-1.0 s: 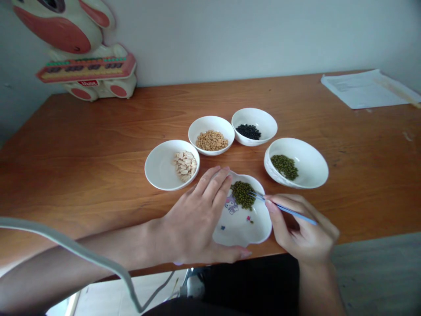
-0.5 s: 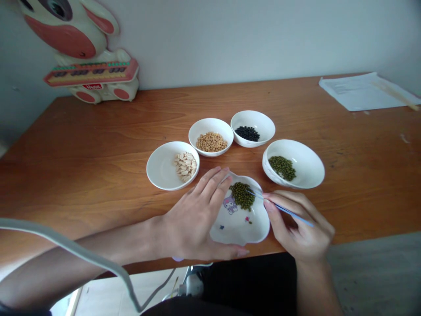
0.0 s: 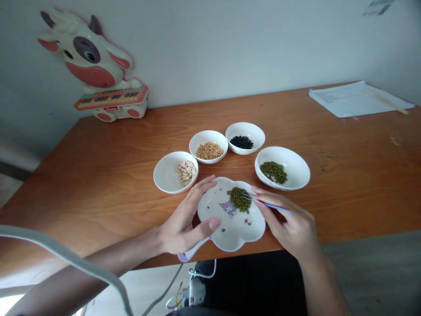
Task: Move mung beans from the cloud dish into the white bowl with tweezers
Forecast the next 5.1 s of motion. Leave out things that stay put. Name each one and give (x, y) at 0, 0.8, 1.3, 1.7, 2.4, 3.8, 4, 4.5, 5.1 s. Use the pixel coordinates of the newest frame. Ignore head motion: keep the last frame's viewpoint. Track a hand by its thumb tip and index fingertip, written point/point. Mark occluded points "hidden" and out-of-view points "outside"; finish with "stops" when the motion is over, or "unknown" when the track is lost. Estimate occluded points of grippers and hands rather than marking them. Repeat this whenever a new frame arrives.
white and purple cloud-shaped dish: (230, 213) (233, 215) (233, 204) (230, 204) (228, 201) (228, 202) (228, 202) (228, 198) (227, 198)
blue tweezers: (266, 204) (268, 204) (271, 201) (275, 203) (254, 252) (285, 218) (291, 217) (282, 207) (291, 209)
left hand: (217, 223)/(220, 184) (231, 262)/(207, 183) (226, 249)/(213, 172) (224, 244)/(213, 176) (224, 244)/(213, 176) (223, 247)/(211, 171) (224, 247)/(211, 171) (227, 243)/(208, 170) (228, 243)/(207, 170)
right hand: (258, 203)/(252, 197) (261, 207)/(256, 197) (262, 201)/(255, 191) (263, 203)/(260, 192) (247, 240)/(237, 236) (272, 214)/(268, 208) (275, 215)/(271, 211) (266, 203)/(264, 192) (274, 205)/(266, 202)

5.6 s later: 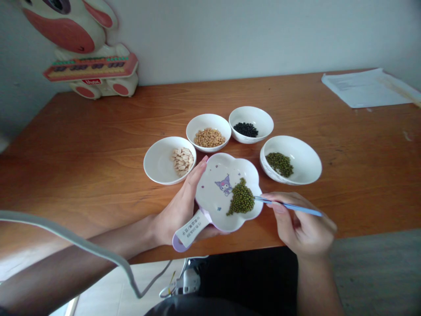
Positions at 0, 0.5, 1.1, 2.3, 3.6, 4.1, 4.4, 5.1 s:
blue tweezers: (287, 205) (325, 215) (329, 213) (323, 221) (277, 204) (278, 203) (334, 215) (275, 201)
right hand: (272, 201)/(266, 200) (297, 202)/(287, 198) (300, 203)/(299, 194) (293, 206)/(284, 202) (264, 199)/(259, 189) (266, 198)/(258, 189) (308, 200)/(304, 191) (264, 199)/(264, 191)

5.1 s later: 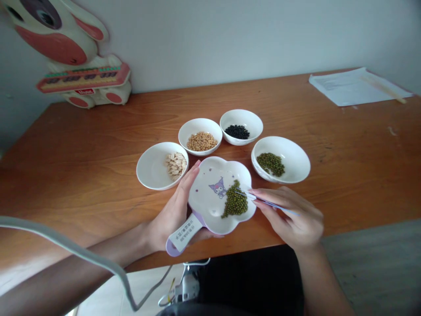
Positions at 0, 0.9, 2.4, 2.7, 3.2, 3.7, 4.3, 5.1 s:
blue tweezers: (265, 201) (264, 199) (303, 195) (266, 200) (263, 199) (273, 215) (264, 203) (262, 202)
right hand: (256, 199)/(253, 192) (254, 198)/(249, 192) (284, 190)/(285, 180) (258, 197)/(252, 191) (256, 197)/(249, 189) (262, 205)/(258, 202) (256, 198)/(253, 188) (255, 197)/(251, 187)

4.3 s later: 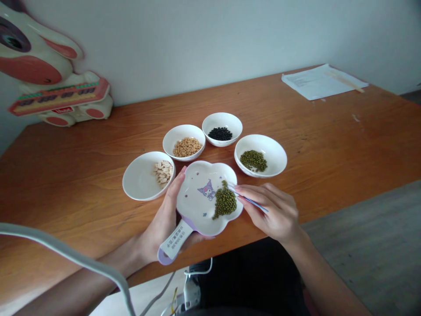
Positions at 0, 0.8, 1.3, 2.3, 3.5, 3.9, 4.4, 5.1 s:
blue tweezers: (247, 198) (245, 198) (250, 201) (243, 240) (235, 245) (256, 200) (261, 195) (260, 189)
left hand: (211, 244)/(183, 173) (210, 242)/(184, 177) (209, 243)/(185, 179) (210, 243)/(186, 179) (211, 252)/(188, 177) (214, 234)/(190, 172) (211, 240)/(186, 172) (214, 237)/(185, 170)
right hand: (241, 196)/(234, 187) (241, 194)/(232, 186) (244, 196)/(236, 195) (234, 230)/(224, 230) (220, 247)/(228, 238) (252, 201)/(255, 195) (251, 193)/(246, 190) (253, 190)/(244, 186)

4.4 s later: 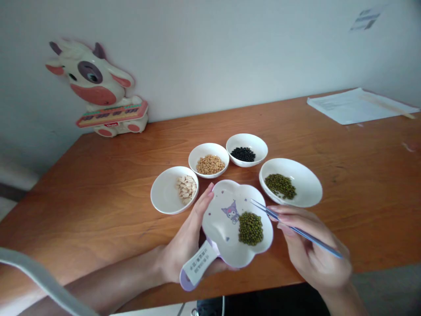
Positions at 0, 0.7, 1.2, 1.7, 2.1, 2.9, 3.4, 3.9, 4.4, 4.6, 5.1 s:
blue tweezers: (295, 229) (291, 221) (291, 221) (297, 220) (298, 223) (292, 224) (287, 228) (294, 232) (363, 221) (328, 214) (317, 207)
right hand: (280, 224)/(277, 220) (282, 221)/(273, 214) (278, 219)/(272, 211) (279, 220)/(273, 212) (279, 222)/(271, 213) (279, 223)/(269, 219) (275, 227)/(265, 222) (280, 228)/(271, 226) (338, 214)/(336, 199) (303, 210)/(303, 201) (297, 207)/(297, 196)

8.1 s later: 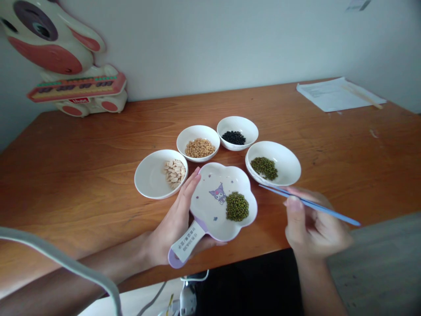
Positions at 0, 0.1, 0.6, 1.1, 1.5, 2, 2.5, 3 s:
blue tweezers: (309, 204) (282, 206) (264, 204) (275, 207) (264, 203) (265, 203) (313, 197) (266, 202)
right hand: (282, 197)/(283, 188) (265, 202)/(263, 196) (256, 203)/(249, 199) (262, 202)/(256, 198) (256, 202)/(248, 198) (258, 202)/(248, 198) (265, 211)/(271, 196) (255, 202)/(250, 197)

